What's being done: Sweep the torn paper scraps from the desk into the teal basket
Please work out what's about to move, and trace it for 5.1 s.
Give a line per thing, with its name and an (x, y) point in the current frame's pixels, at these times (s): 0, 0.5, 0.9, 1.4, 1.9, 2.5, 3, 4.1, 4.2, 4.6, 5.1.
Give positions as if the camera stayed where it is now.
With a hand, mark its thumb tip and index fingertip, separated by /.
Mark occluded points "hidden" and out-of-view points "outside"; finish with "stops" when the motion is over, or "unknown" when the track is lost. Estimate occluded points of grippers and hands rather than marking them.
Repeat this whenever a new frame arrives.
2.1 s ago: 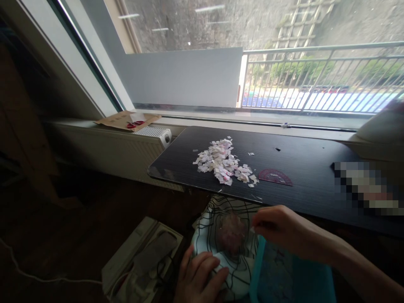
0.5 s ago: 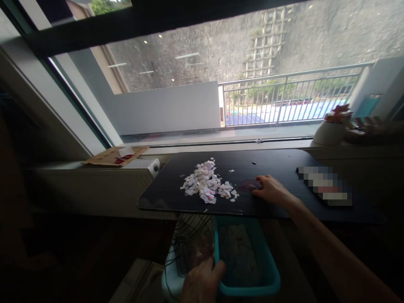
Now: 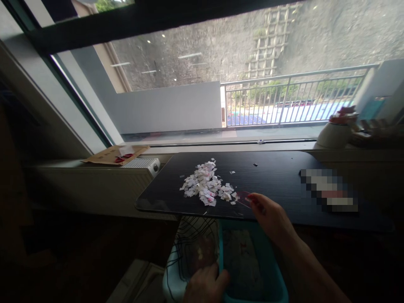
pink transparent protractor: (244, 199) (241, 204) (240, 203) (240, 210) (241, 205) (237, 200) (229, 214) (239, 207) (237, 214) (242, 199) (259, 209)
teal plastic basket: (249, 262) (255, 263) (246, 259) (245, 258) (246, 255) (263, 264) (264, 265) (250, 257) stops
right hand: (253, 203)/(248, 198) (252, 209)/(246, 204) (250, 207)/(245, 203) (251, 211)/(246, 208) (252, 212)/(247, 208) (246, 207)/(240, 204) (240, 217)/(234, 215) (253, 211)/(246, 208) (253, 214)/(245, 212) (252, 202)/(246, 200) (271, 212)/(265, 210)

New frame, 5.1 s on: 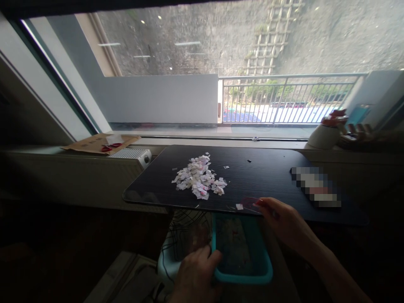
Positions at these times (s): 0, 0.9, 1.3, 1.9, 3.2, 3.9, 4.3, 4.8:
pink transparent protractor: (251, 204) (233, 193) (234, 192) (235, 194) (235, 197) (227, 198) (228, 197) (236, 197)
left hand: (214, 281)/(219, 270) (217, 285)/(219, 270) (218, 284)/(219, 268) (219, 284)/(221, 269) (219, 285)/(221, 271) (220, 290)/(221, 271) (221, 287)/(221, 271) (220, 287)/(222, 270)
right hand: (262, 207)/(257, 205) (244, 198)/(238, 195) (243, 195)/(238, 192) (245, 197)/(241, 195) (243, 199)/(238, 197) (235, 198)/(231, 196) (237, 200)/(232, 198) (243, 200)/(240, 198)

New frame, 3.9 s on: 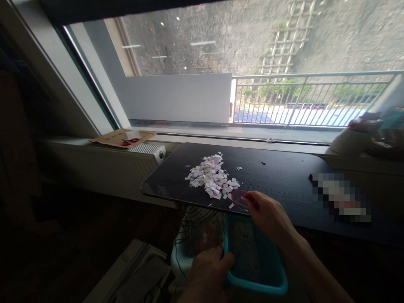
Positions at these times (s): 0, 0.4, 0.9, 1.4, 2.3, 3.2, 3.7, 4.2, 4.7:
pink transparent protractor: (239, 198) (241, 198) (249, 198) (240, 198) (240, 203) (251, 212) (237, 200) (249, 205) (228, 207)
teal plastic basket: (254, 253) (253, 252) (254, 252) (254, 254) (248, 247) (250, 249) (257, 253) (264, 262) (264, 261)
left hand: (228, 289)/(231, 271) (230, 286)/(231, 270) (229, 286)/(231, 270) (230, 289)/(231, 271) (224, 278)/(225, 267) (227, 283)/(228, 267) (234, 287)/(234, 268) (246, 298)/(241, 276) (246, 297)/(239, 275)
right hand: (248, 199)/(243, 197) (250, 201)/(245, 199) (257, 202)/(253, 200) (249, 199)/(245, 197) (253, 206)/(246, 203) (265, 214)/(258, 213) (247, 207)/(241, 205) (258, 215)/(252, 210) (240, 209)/(234, 207)

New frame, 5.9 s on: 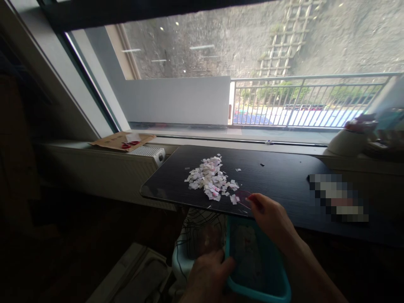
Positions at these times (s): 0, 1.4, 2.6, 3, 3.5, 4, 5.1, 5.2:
pink transparent protractor: (244, 199) (254, 204) (233, 206) (257, 206) (257, 202) (250, 197) (258, 200) (258, 203)
small clump of torn paper scraps: (235, 199) (243, 203) hidden (248, 208) stops
left hand: (230, 295)/(231, 276) (231, 290)/(232, 274) (236, 292)/(238, 273) (235, 290)/(236, 273) (231, 288)/(233, 273) stops
right hand: (253, 202)/(248, 199) (266, 207)/(261, 207) (245, 211)/(239, 211) (268, 211)/(262, 208) (265, 206)/(261, 204) (259, 199)/(255, 198) (265, 202)/(262, 201) (269, 204)/(265, 202)

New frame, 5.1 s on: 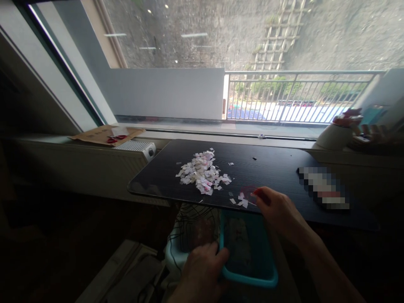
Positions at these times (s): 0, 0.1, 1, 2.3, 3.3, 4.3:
pink transparent protractor: (249, 194) (249, 198) (232, 195) (259, 202) (245, 208) (228, 187)
small clump of torn paper scraps: (241, 200) (241, 201) (235, 201) (246, 206) (235, 208) hidden
left hand: (223, 279)/(225, 266) (223, 280)/(226, 266) (223, 281)/(226, 266) (219, 279)/(222, 268) (218, 273)/(220, 265) (221, 284)/(223, 267)
right hand: (256, 196)/(253, 195) (259, 198)/(256, 197) (244, 197)/(239, 198) (270, 208)/(265, 205) (255, 207)/(248, 206) (240, 193)/(233, 191)

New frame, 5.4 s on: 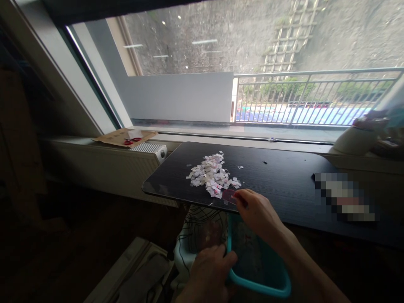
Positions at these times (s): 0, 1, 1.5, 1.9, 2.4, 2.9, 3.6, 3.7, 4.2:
pink transparent protractor: (229, 196) (249, 193) (242, 197) (252, 193) (249, 196) (245, 201) (253, 190) (250, 187) (244, 192)
few torn paper scraps: (235, 183) (243, 196) stops
right hand: (239, 196)/(234, 197) (259, 198)/(254, 196) (254, 200)/(249, 199) (262, 199)/(258, 198) (258, 203)/(252, 201) (255, 209)/(249, 206) (264, 195)/(259, 193) (259, 193)/(254, 191) (254, 195)/(249, 193)

